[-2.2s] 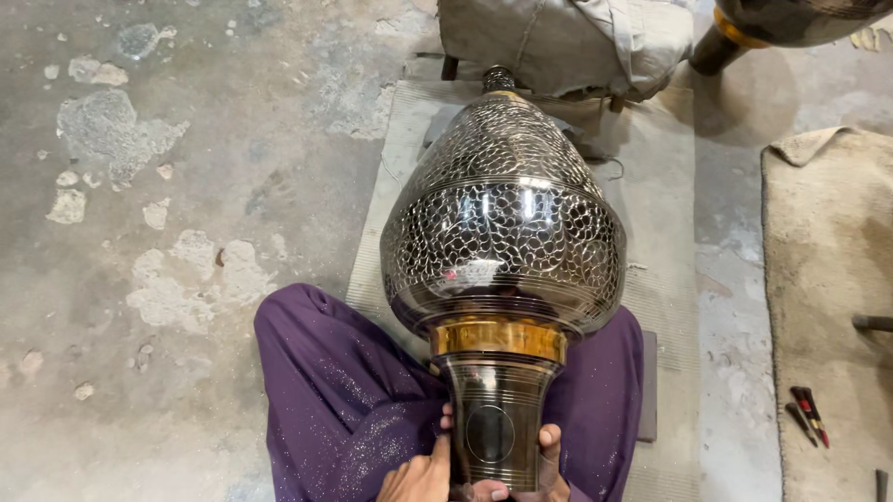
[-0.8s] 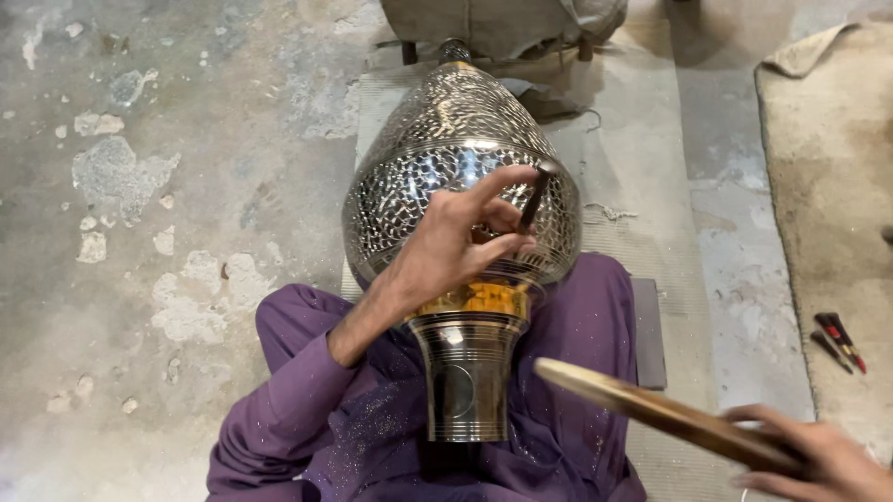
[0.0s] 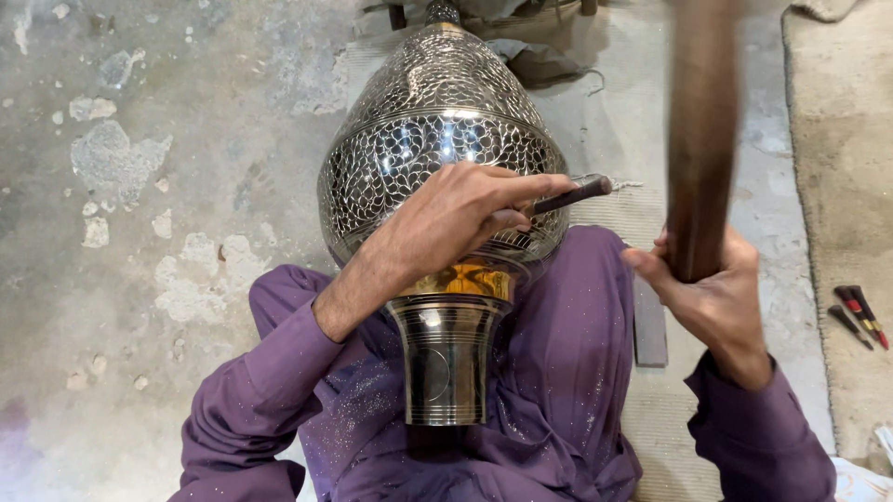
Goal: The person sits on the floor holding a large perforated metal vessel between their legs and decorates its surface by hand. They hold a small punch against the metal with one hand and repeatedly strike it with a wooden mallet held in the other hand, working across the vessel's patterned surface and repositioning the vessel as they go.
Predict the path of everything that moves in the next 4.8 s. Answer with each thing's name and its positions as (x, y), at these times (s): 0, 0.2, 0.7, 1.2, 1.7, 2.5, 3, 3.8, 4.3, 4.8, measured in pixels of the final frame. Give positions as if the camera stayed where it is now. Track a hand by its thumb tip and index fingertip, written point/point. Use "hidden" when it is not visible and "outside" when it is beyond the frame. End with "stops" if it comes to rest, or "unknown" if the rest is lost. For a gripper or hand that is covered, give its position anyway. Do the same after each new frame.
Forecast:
small dark metal punch: (564, 199) (565, 201) (562, 199) (552, 202) (551, 213) (558, 196) (548, 199) (538, 208) (542, 189) (544, 196)
wooden mallet stick: (700, 139) (663, 146) (630, 172) (620, 175) (622, 180) (744, 153) (711, 166) (607, 180) (662, 148) (615, 166)
left hand: (530, 231)/(571, 179) (529, 230)/(571, 184) (525, 226)/(559, 185) (521, 227)/(551, 180) (516, 233)/(547, 191) (515, 221)/(556, 177) (513, 224)/(545, 180) (506, 229)/(533, 184) (504, 219)/(543, 174) (499, 215)/(539, 177)
right hand: (630, 253)/(659, 251) (639, 247)/(660, 235) (657, 253)/(690, 223) (664, 253)/(697, 222) (665, 259)/(698, 235) (673, 248)/(715, 194) (662, 230)/(686, 208) (664, 240)/(685, 202) (692, 228)/(724, 190) (673, 234)/(686, 191)

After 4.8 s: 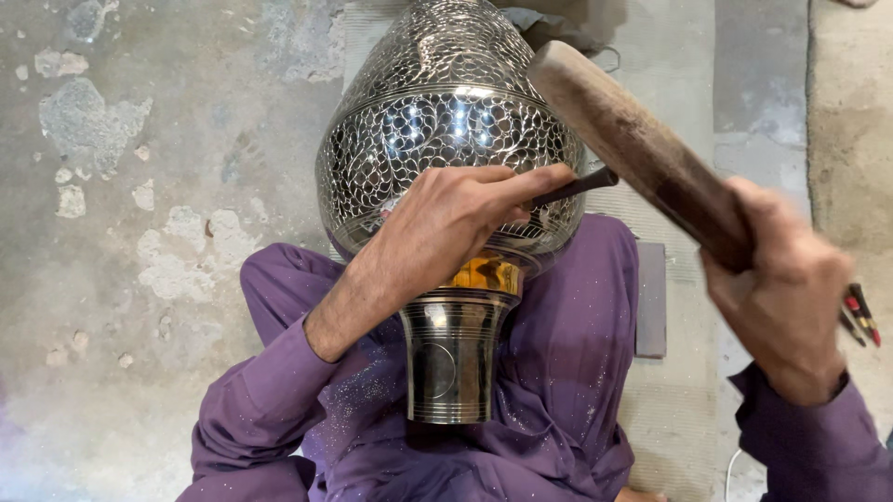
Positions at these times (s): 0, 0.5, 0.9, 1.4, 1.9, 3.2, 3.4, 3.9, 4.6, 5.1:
small dark metal punch: (569, 190) (556, 195) (549, 200) (550, 179) (557, 192) (535, 192) (531, 197) (535, 175) (542, 188) (525, 193)
wooden mallet stick: (645, 156) (629, 160) (827, 177) (685, 145) (639, 162) (795, 145) (790, 152) (668, 158) (767, 142) (702, 161)
left hand: (518, 208)/(566, 168) (516, 218)/(552, 173) (509, 226)/(546, 175) (517, 216)/(547, 162) (513, 209)/(557, 170) (499, 220)/(528, 173) (495, 224)/(524, 178) (506, 211)/(535, 159) (497, 216)/(532, 173) (488, 223)/(514, 174)
right hand: (702, 233)/(723, 188) (706, 228)/(722, 181) (703, 215)/(734, 192) (698, 239)/(742, 183) (710, 232)/(735, 176) (695, 210)/(734, 170) (706, 214)/(721, 166) (688, 239)/(730, 186) (693, 224)/(734, 170) (701, 219)/(707, 177)

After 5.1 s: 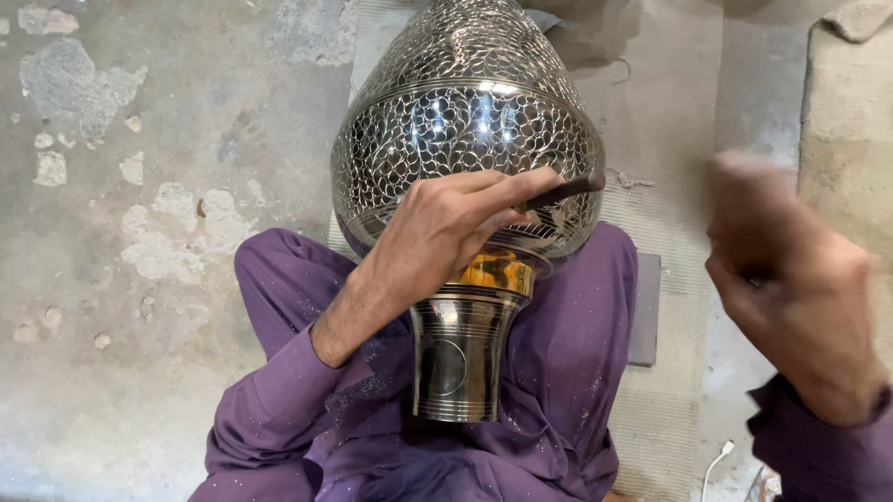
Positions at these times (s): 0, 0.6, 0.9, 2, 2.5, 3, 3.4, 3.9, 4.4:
small dark metal punch: (560, 192) (551, 195) (568, 183) (542, 190) (537, 181) (551, 182) (542, 176) (524, 180) (513, 181)
wooden mallet stick: (739, 174) (645, 177) (750, 135) (645, 149) (641, 161) (809, 136) (681, 122) (624, 115) (596, 144)
left hand: (517, 220)/(553, 172) (515, 218)/(547, 173) (523, 208)/(565, 166) (506, 216)/(535, 172) (503, 213)/(529, 166) (505, 206)/(543, 163) (503, 210)/(532, 161) (492, 213)/(517, 160) (489, 207)/(506, 158)
right hand: (730, 231)/(746, 190) (717, 244)/(740, 186) (725, 229)/(804, 160) (728, 230)/(746, 172) (723, 244)/(732, 168) (726, 232)/(763, 180) (737, 221)/(752, 155) (691, 211)/(715, 121) (709, 228)/(706, 154)

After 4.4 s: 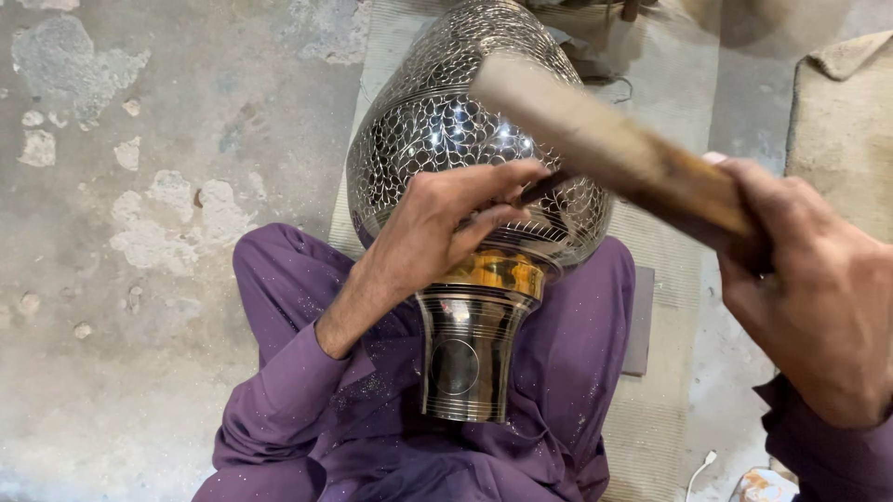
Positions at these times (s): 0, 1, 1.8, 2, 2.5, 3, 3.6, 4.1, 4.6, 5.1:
small dark metal punch: (544, 187) (550, 180) (530, 191) (530, 187) (548, 180) (543, 175) (516, 181) (514, 165) (522, 175) (508, 177)
wooden mallet stick: (624, 156) (754, 175) (602, 154) (721, 193) (758, 110) (635, 134) (795, 122) (627, 114) (618, 130) (596, 133)
left hand: (518, 211)/(540, 165) (514, 211)/(541, 166) (504, 216)/(520, 167) (503, 213)/(521, 168) (506, 203)/(545, 163) (501, 204)/(530, 161) (490, 211)/(506, 161) (492, 199)/(505, 147) (489, 200)/(513, 154) (479, 207)/(493, 160)
right hand: (728, 241)/(732, 171) (735, 216)/(747, 169) (731, 235)/(736, 158) (723, 235)/(762, 164) (746, 222)/(795, 178) (729, 214)/(755, 138) (733, 212)/(783, 140) (697, 212)/(722, 127) (724, 216)/(717, 130) (717, 202)/(720, 127)

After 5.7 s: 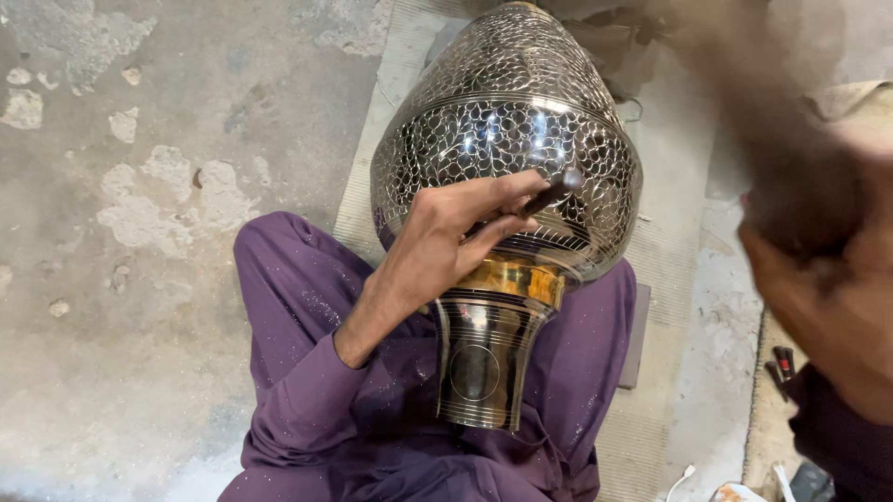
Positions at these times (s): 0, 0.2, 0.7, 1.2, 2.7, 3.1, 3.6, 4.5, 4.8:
small dark metal punch: (548, 197) (543, 193) (566, 191) (547, 185) (537, 195) (527, 187) (511, 192) (529, 179) (521, 180)
wooden mallet stick: (774, 132) (625, 162) (830, 137) (827, 130) (635, 166) (821, 106) (724, 83) (704, 112) (814, 91)
left hand: (523, 221)/(541, 180) (524, 219)/(541, 175) (527, 214)/(560, 172) (518, 214)/(539, 172) (512, 211)/(539, 170) (506, 211)/(523, 171) (499, 218)/(507, 173) (501, 208)/(523, 164) (497, 208)/(516, 166)
right hand: (747, 205)/(766, 136) (745, 227)/(744, 152) (757, 223)/(760, 179) (752, 227)/(729, 132) (763, 228)/(780, 149) (750, 198)/(770, 130) (742, 195)/(767, 93) (777, 207)/(777, 124) (753, 207)/(754, 125)

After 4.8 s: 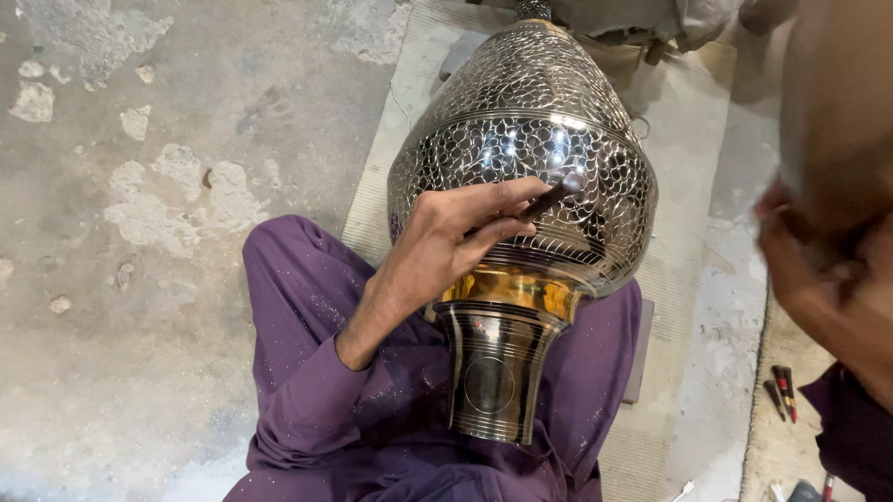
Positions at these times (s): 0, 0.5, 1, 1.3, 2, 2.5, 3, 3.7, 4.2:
small dark metal punch: (548, 199) (531, 203) (521, 209) (530, 190) (525, 202) (505, 208) (507, 210) (510, 209) (504, 197)
wooden mallet stick: (840, 125) (754, 106) (733, 145) (714, 146) (622, 170) (637, 179) (651, 193) (639, 181) (612, 158)
left hand: (523, 226)/(545, 186) (515, 230)/(528, 188) (508, 237)/(518, 196) (515, 224)/(529, 178) (510, 228)/(525, 187) (499, 232)/(502, 195) (503, 231)/(505, 198) (500, 224)/(517, 187) (488, 226)/(497, 182)
right hand: (775, 234)/(780, 155) (770, 217)/(780, 131) (782, 238)/(787, 154) (794, 225)/(817, 140) (766, 222)/(758, 169) (762, 224)/(750, 130) (777, 226)/(763, 148) (777, 211)/(760, 158) (765, 189)/(724, 117)

